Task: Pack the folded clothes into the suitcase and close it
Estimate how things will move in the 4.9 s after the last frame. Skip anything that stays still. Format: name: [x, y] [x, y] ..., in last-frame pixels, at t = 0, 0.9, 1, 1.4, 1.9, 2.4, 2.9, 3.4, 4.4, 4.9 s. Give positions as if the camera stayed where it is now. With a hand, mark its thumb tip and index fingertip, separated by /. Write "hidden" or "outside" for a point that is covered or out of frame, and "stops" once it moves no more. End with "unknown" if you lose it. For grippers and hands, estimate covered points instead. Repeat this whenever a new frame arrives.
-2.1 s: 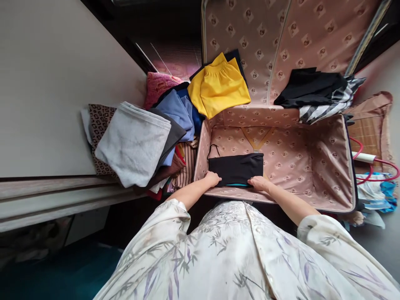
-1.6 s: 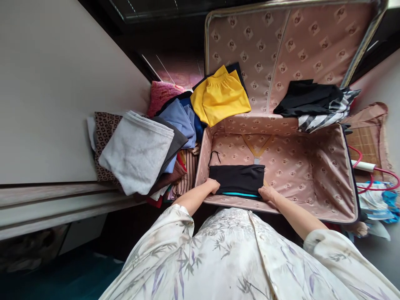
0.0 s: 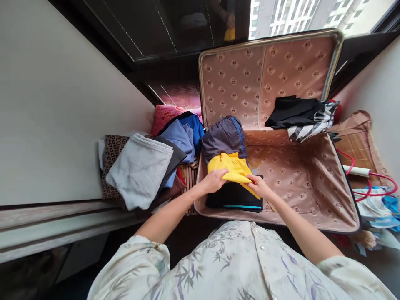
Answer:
yellow shorts: [231, 170] [273, 191] [277, 184] [291, 184] [288, 189] [293, 191] stops
dark gray shorts with blue stripe: [224, 137] [224, 137] [224, 137] [224, 137] [224, 137] [248, 178] [241, 180] [240, 181] [241, 177] [238, 171]
left hand: [225, 178]/[229, 178] [250, 183]/[255, 185] [254, 178]/[261, 179] [278, 200]/[278, 202] [275, 212]/[279, 211] [246, 208]/[245, 206] [232, 184]/[230, 180] [233, 173]/[234, 172] [221, 187]/[222, 181] unknown
right hand: [246, 183]/[244, 183] [299, 184]/[292, 183] [305, 178]/[298, 177] [314, 203]/[308, 203] [310, 216]/[306, 215] [270, 204]/[264, 197] [254, 191]/[250, 186] [243, 173]/[244, 171] [260, 191]/[257, 193] [250, 176]/[249, 172]

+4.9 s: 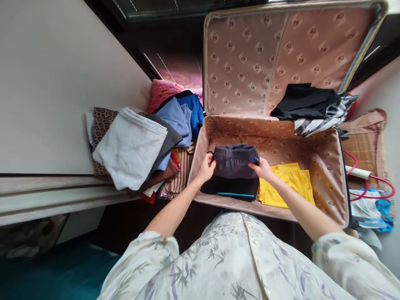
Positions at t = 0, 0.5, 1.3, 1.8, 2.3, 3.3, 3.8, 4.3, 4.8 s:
dark gray shorts with blue stripe: [235, 161] [235, 155] [228, 146] [227, 146] [228, 145] [227, 145] [243, 143] [266, 220] [257, 153]
right hand: [247, 167]/[247, 163] [252, 176]/[247, 168] [247, 143]/[251, 135] [237, 157]/[237, 149] [244, 141]/[245, 140] [233, 160]/[229, 159] [262, 128]/[253, 125] [301, 206]/[298, 206] [315, 157]/[301, 141]

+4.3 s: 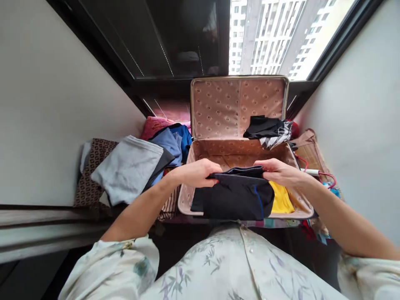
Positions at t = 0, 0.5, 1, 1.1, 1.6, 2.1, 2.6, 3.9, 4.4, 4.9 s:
dark gray shorts with blue stripe: [238, 194] [228, 160] [217, 192] [217, 190] [217, 173] [216, 171] [214, 156] [213, 164] [212, 161] [215, 160]
left hand: [216, 183]/[217, 186] [212, 149]/[215, 147] [216, 217]/[219, 209] [217, 214]/[217, 207] [203, 172]/[202, 166] [213, 188]/[212, 184] [196, 156]/[199, 159] [208, 185]/[212, 173] [214, 176]/[211, 164] [217, 173]/[215, 163]
right hand: [257, 182]/[257, 183] [256, 150]/[248, 143] [244, 210]/[236, 208] [243, 208]/[235, 206] [230, 172]/[230, 165] [232, 189]/[229, 188] [234, 155]/[233, 154] [224, 179]/[225, 170] [223, 178]/[220, 167] [219, 182]/[219, 173]

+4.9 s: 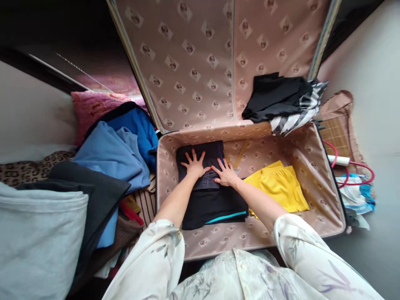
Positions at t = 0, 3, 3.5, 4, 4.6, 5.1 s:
black and white patterned garment: [301, 112] [259, 198] [256, 188] [252, 178] [264, 153] [259, 151]
plain black garment: [275, 97] hidden hidden [195, 183] stops
right hand: [215, 180]/[212, 166] [256, 231]/[251, 226] [271, 200]/[265, 180] [287, 165]/[277, 152] [281, 162]/[283, 149] [267, 160]/[267, 150]

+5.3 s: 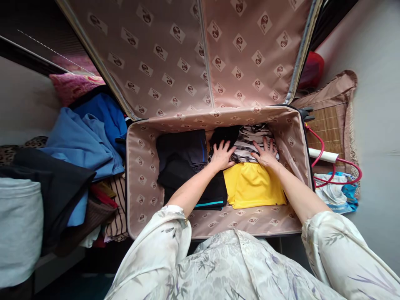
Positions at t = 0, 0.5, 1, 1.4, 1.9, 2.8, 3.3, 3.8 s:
plain black garment: [176, 172] [176, 172] [176, 172] [176, 172] [176, 172] [193, 183] [216, 148] [216, 147]
left hand: [230, 158]/[234, 148] [227, 155]/[227, 150] [228, 139]/[230, 132] [242, 156]/[244, 140] [238, 153]/[238, 140] [187, 189]/[191, 181] [212, 158]/[209, 142] [213, 154]/[216, 149]
right hand: [251, 152]/[254, 141] [262, 141]/[261, 137] [257, 138]/[261, 128] [262, 136]/[263, 129] [264, 136]/[265, 126] [246, 176]/[244, 168] [248, 183]/[245, 177] [242, 184]/[238, 178]

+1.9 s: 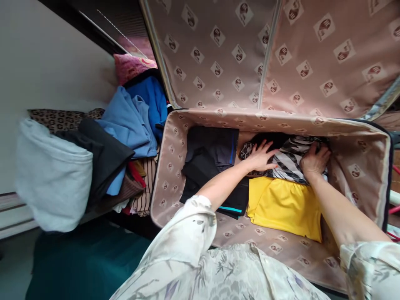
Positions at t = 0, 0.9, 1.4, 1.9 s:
black and white patterned garment: [284, 157] [293, 160] stops
plain black garment: [199, 170] [218, 185] [249, 152] [248, 151]
left hand: [272, 162]/[275, 147] [212, 189]/[217, 182] [241, 162]/[242, 143] [243, 157]/[247, 152]
right hand: [310, 151]/[314, 139] [278, 193]/[277, 182] [276, 200]/[274, 191] [268, 199]/[265, 190]

